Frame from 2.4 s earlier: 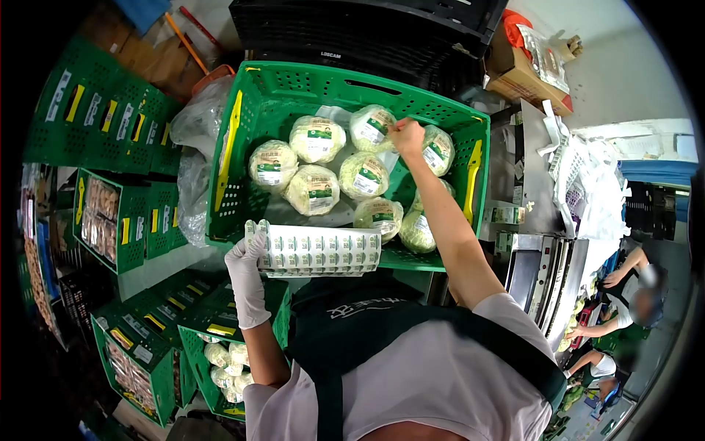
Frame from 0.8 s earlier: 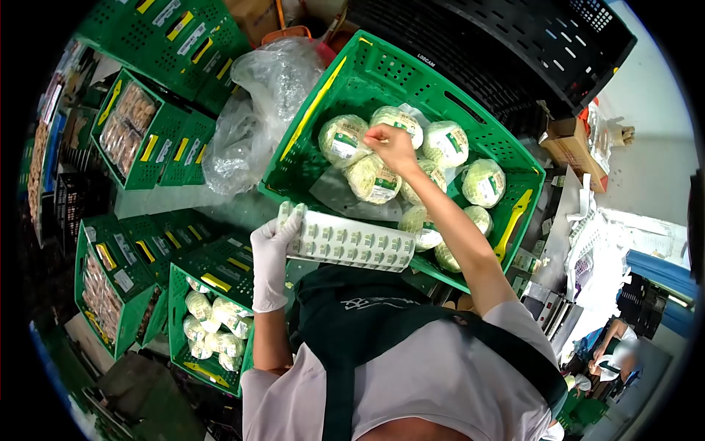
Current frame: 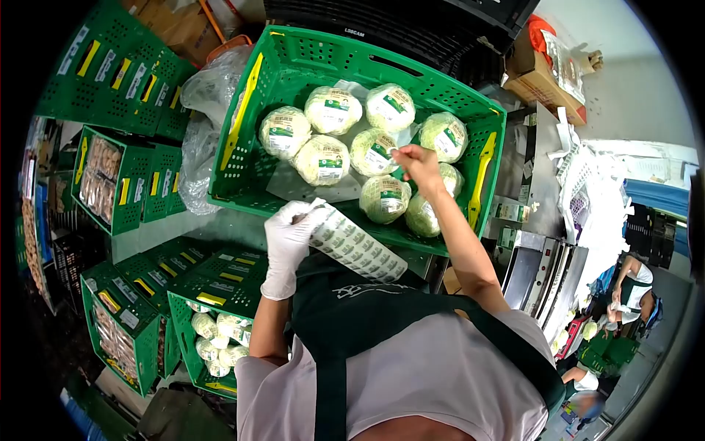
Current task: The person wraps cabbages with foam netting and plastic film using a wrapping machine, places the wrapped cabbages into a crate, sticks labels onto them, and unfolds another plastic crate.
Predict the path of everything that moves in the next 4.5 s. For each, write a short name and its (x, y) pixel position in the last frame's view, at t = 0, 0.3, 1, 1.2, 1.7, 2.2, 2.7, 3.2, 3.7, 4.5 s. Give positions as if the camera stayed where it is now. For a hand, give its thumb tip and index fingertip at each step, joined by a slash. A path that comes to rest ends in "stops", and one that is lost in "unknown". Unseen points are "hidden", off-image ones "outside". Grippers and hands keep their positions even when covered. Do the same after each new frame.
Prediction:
sheet of sticker labels: (355, 243) (342, 241) (320, 243) (319, 240) (352, 234) (367, 248) (331, 228) (324, 228) (330, 225) (543, 142)
left hand: (322, 209)/(317, 209) (300, 211)/(298, 211) (268, 214)/(270, 216) (264, 209)/(269, 214) (297, 211)/(293, 197) (308, 207)/(307, 196) (268, 198)/(268, 190) (265, 200)/(265, 193) (271, 199)/(270, 193) (348, 138)/(348, 127)
right hand: (393, 151)/(394, 154) (391, 152)/(396, 157) (340, 154)/(355, 148) (346, 158)/(355, 152) (397, 197)/(404, 206) (414, 210)/(413, 203) (452, 198)/(455, 201) (442, 195)/(452, 200) (401, 190)/(412, 183) (550, 175)/(543, 177)

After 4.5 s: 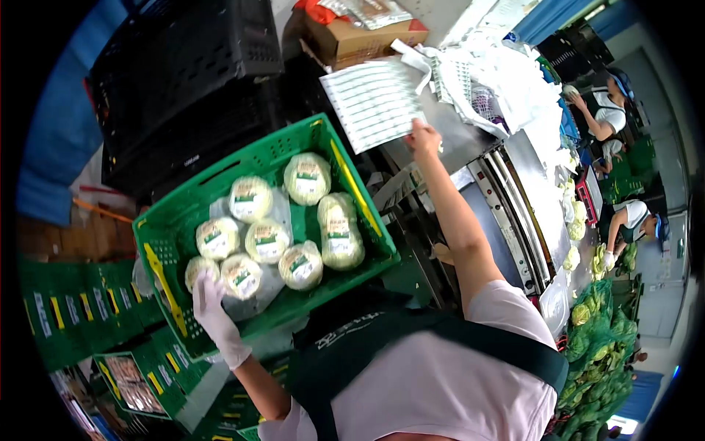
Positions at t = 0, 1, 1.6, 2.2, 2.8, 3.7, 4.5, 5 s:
sheet of sticker labels: (372, 103) (432, 103) stops
green crate of wrapped cabbages: (268, 237) (260, 231) (273, 342) outside outside outside stops
empty green folding crate: hidden hidden (246, 273) (246, 273) (246, 273) (246, 273) (260, 234) (243, 223)
left hand: (207, 279)/(206, 268) (161, 288)/(161, 286) outside outside outside outside (266, 244)/(263, 248) (261, 231)/(256, 240)
right hand: (414, 116)/(412, 123) (337, 169)/(349, 178) (271, 235)/(285, 233) (255, 440)/(253, 435) outside (246, 349)/(249, 342) (259, 241)/(253, 225) (221, 168)/(218, 152)

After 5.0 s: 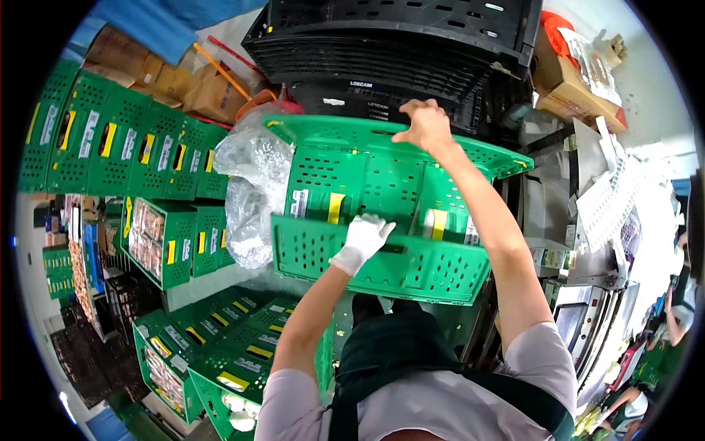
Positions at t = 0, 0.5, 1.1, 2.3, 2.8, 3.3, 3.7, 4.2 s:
empty green folding crate: (383, 209) (384, 222) (384, 221) (437, 244) (550, 340) outside stops
translucent liner sheet: hidden (407, 256) (407, 256) (456, 229) hidden hidden hidden hidden
left hand: (391, 224)/(378, 227) (366, 229)/(345, 211) (359, 218)/(344, 204) (479, 250)/(479, 250) (213, 249)/(206, 244) (542, 167)/(548, 153) (627, 317)/(632, 306) (623, 354)/(629, 345)
right hand: (396, 133)/(403, 113) (396, 232)/(421, 222) (413, 221)/(426, 220) (512, 229)/(519, 229) (521, 360)/(529, 345) (576, 408)/(580, 400) (565, 432)/(563, 431) (585, 404)/(574, 408)

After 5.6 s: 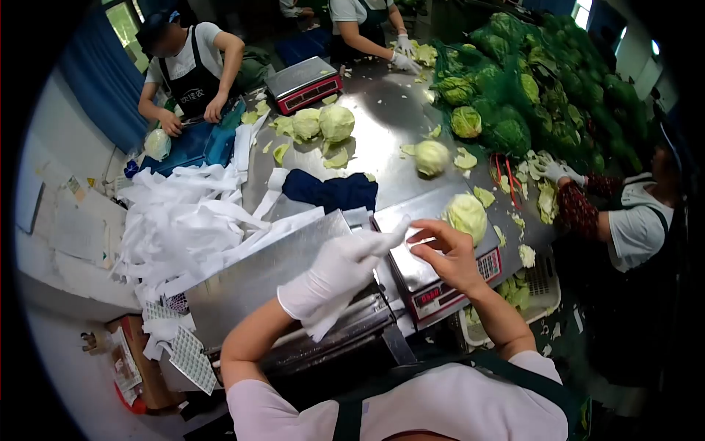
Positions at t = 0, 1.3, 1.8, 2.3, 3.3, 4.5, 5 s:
pale green cabbage: (465, 217) (465, 217) (465, 250) (406, 344) (258, 308) (264, 302) (308, 388)
white foam net sleeve: (358, 265) (490, 231) (464, 239) (401, 328) (251, 307) (264, 300) (306, 385)
clear plastic wrapping film: hidden hidden hidden hidden hidden (286, 296) (333, 356)
left hand: (378, 253)/(393, 235) (455, 222)/(448, 224) (430, 222)/(430, 219) (364, 329)/(380, 309) (230, 338)/(221, 324) (273, 334)/(252, 289) (299, 407)/(286, 376)
right hand: (412, 253)/(413, 223) (518, 224)/(519, 215) (506, 239)/(480, 232) (429, 277)/(416, 280) (282, 300)/(269, 268) (293, 324)/(260, 273) (316, 390)/(311, 359)

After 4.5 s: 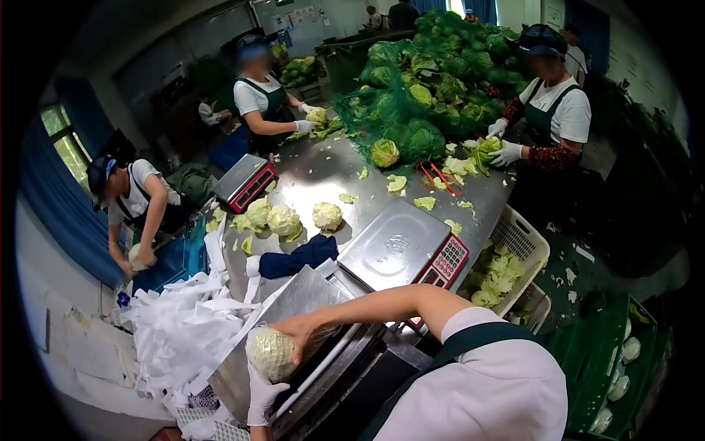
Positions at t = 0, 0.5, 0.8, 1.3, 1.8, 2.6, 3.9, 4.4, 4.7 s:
pale green cabbage: (272, 353) (332, 407) (370, 420) (366, 418) (387, 434) (417, 407) (201, 416) (226, 404) (229, 421)
white foam net sleeve: (272, 353) (331, 407) (370, 420) (368, 418) (390, 431) (418, 404) (201, 416) (226, 404) (229, 421)
clear plastic wrapping film: (289, 344) (343, 374) (341, 398) (357, 406) (379, 421) (418, 404) (201, 416) (226, 404) (229, 421)
left hand: (290, 379)/(259, 348) (334, 429)/(314, 410) (338, 422)/(362, 416) outside (363, 417)/(365, 406) (379, 420)/(385, 398) (187, 409)/(182, 413) (223, 396)/(212, 396) (213, 402)/(212, 402)
right hand: (302, 363)/(262, 334) (336, 401)/(328, 385) (351, 394)/(368, 417) (376, 369)/(391, 369) (363, 402)/(379, 397) (382, 385)/(387, 405) (412, 324)/(409, 324) (390, 324)/(389, 324) (380, 265)/(379, 261)

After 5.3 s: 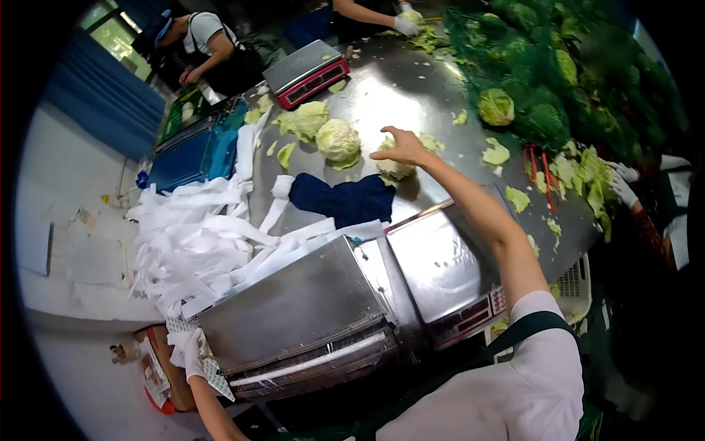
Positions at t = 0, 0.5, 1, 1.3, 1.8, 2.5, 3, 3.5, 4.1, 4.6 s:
pale green cabbage: (338, 141) (339, 137) (410, 187) (471, 250) (480, 253) (487, 263) (485, 261) (507, 284) stops
white foam net sleeve: (277, 204) (277, 204) (278, 198) (290, 184) (446, 223) (437, 230) (383, 204) (505, 338) (500, 365) (510, 292)
left hand: (197, 327)/(197, 327) (211, 290)/(211, 286) (271, 212)/(268, 205) (274, 201)/(274, 193) (468, 237)/(462, 236) (446, 252)/(442, 231) (405, 228)/(393, 227) (485, 388)/(484, 375) (493, 347)/(495, 330) (477, 322)/(477, 296)
right hand: (371, 156)/(382, 129) (329, 129)/(351, 124) (416, 199)/(417, 156) (484, 265)/(485, 217) (489, 268)/(494, 223) (490, 285)/(512, 240) (479, 287)/(513, 243) (527, 318)/(528, 296) (532, 299)/(522, 296) (558, 252)/(553, 246)

